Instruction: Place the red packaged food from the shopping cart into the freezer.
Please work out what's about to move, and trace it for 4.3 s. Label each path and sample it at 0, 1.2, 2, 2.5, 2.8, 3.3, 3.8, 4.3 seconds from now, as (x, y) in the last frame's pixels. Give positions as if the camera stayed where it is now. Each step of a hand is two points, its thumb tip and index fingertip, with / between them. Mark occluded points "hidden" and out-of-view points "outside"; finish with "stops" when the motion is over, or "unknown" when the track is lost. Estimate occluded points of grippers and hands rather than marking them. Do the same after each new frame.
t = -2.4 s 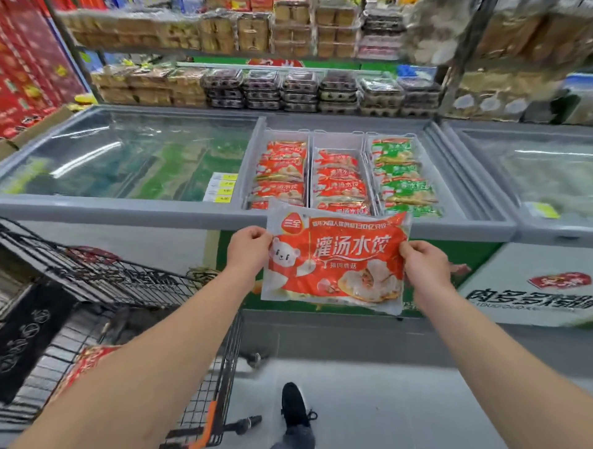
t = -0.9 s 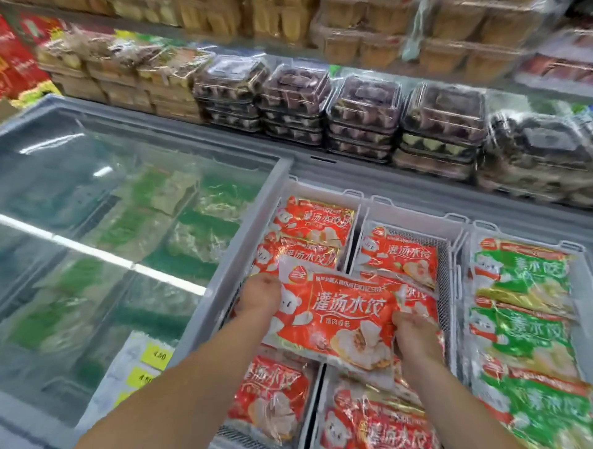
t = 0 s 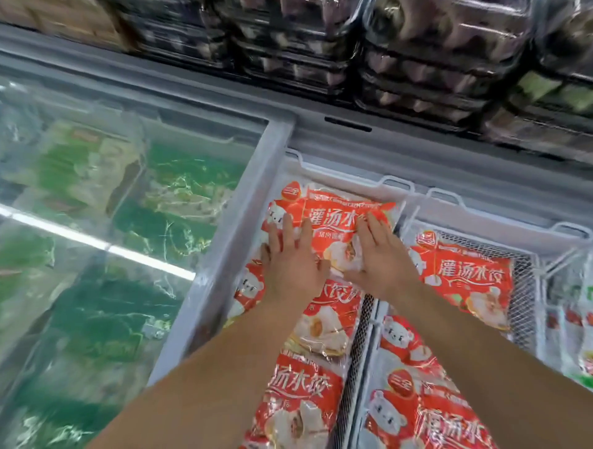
red dumpling bag with clear edges: (329, 227) (327, 257) stops
left hand: (326, 255)/(305, 213) outside unknown
right hand: (339, 268)/(362, 213) outside unknown

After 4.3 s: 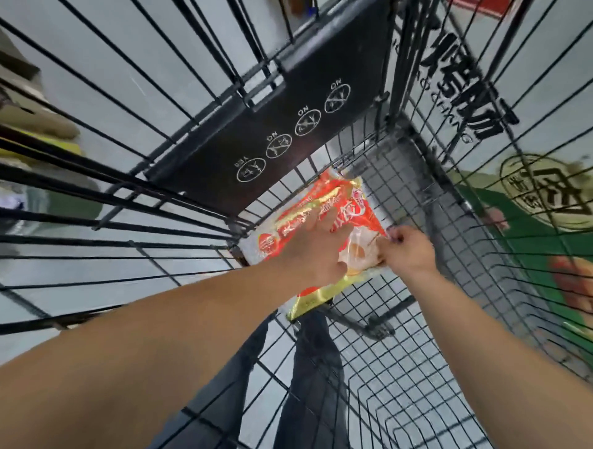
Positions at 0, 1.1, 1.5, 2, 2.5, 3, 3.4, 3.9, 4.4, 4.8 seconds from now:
red dumpling bag with gold edges: (332, 241) (412, 281) outside hidden hidden hidden hidden hidden outside outside
left hand: (342, 264)/(351, 219) (345, 243)/(349, 251) (368, 382)/(378, 403) unknown
right hand: (382, 242)/(385, 247) (466, 326)/(461, 332) outside unknown

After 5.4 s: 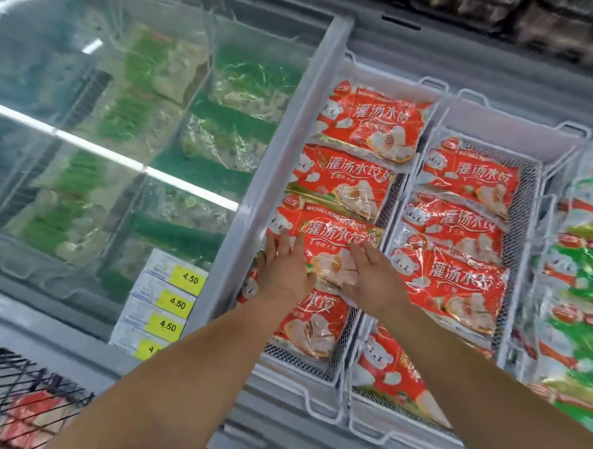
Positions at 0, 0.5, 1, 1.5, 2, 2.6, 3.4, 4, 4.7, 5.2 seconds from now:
red dumpling bag with clear edges: (35, 417) (35, 417) (35, 417) (35, 417) (35, 417) (37, 438) (101, 437) (121, 440) outside outside
left hand: (313, 270)/(299, 227) (288, 393)/(284, 351) outside outside outside outside/(7, 444) outside/(73, 425) outside outside outside
right hand: (338, 283)/(353, 238) (352, 421)/(362, 368) outside outside outside (38, 447)/(54, 425) outside outside outside outside

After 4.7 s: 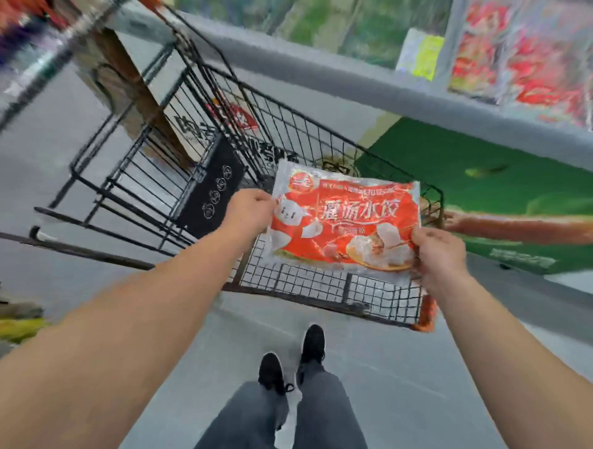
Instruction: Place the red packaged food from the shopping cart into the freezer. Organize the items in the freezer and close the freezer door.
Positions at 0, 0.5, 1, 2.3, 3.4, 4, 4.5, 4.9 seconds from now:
red dumpling bag with clear edges: (345, 222) (529, 231) outside (485, 93) (448, 123) (451, 133) stops
left hand: (273, 211)/(279, 211) (443, 186)/(451, 197) (575, 159)/(582, 169) (473, 60)/(462, 56) (463, 122)/(437, 87) (476, 71)/(461, 50) (472, 53)/(458, 39) (469, 56)/(461, 43)
right hand: (409, 233)/(402, 238) outside outside (522, 93)/(532, 89) (471, 126)/(472, 94) (486, 81)/(490, 56) (483, 57)/(484, 45) (475, 62)/(479, 45)

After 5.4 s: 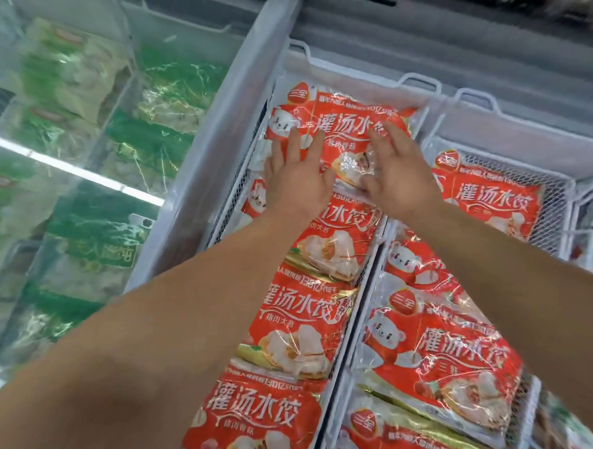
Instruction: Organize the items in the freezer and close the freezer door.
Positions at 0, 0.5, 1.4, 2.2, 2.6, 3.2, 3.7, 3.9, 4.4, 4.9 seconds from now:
left hand: (329, 166)/(316, 128) (338, 165)/(323, 119) (470, 230)/(477, 195) (471, 242)/(457, 191) (455, 310)/(438, 254) (444, 386)/(436, 324) outside/(414, 443) outside outside outside
right hand: (362, 177)/(374, 130) (352, 189)/(377, 135) (497, 235)/(510, 200) (493, 257)/(508, 228) (460, 306)/(479, 270) (447, 410)/(468, 353) outside outside outside outside

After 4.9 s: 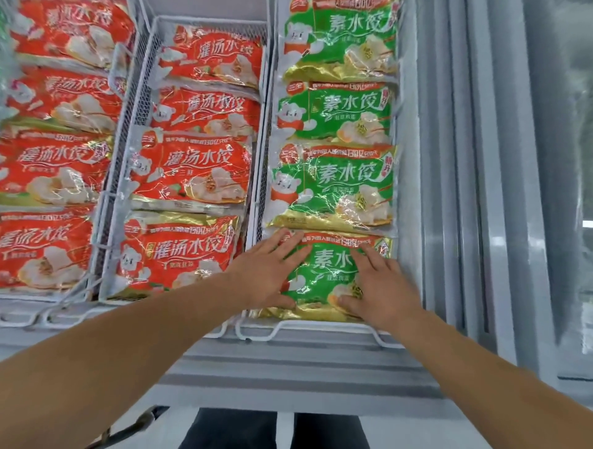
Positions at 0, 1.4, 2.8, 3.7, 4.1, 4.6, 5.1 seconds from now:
left hand: (298, 303)/(309, 241) (323, 118)/(317, 92) (237, 171)/(218, 127) outside outside outside (85, 305)/(103, 260)
right hand: (335, 295)/(352, 244) (353, 120)/(360, 94) (300, 180)/(311, 121) outside outside outside (98, 243)/(126, 206)

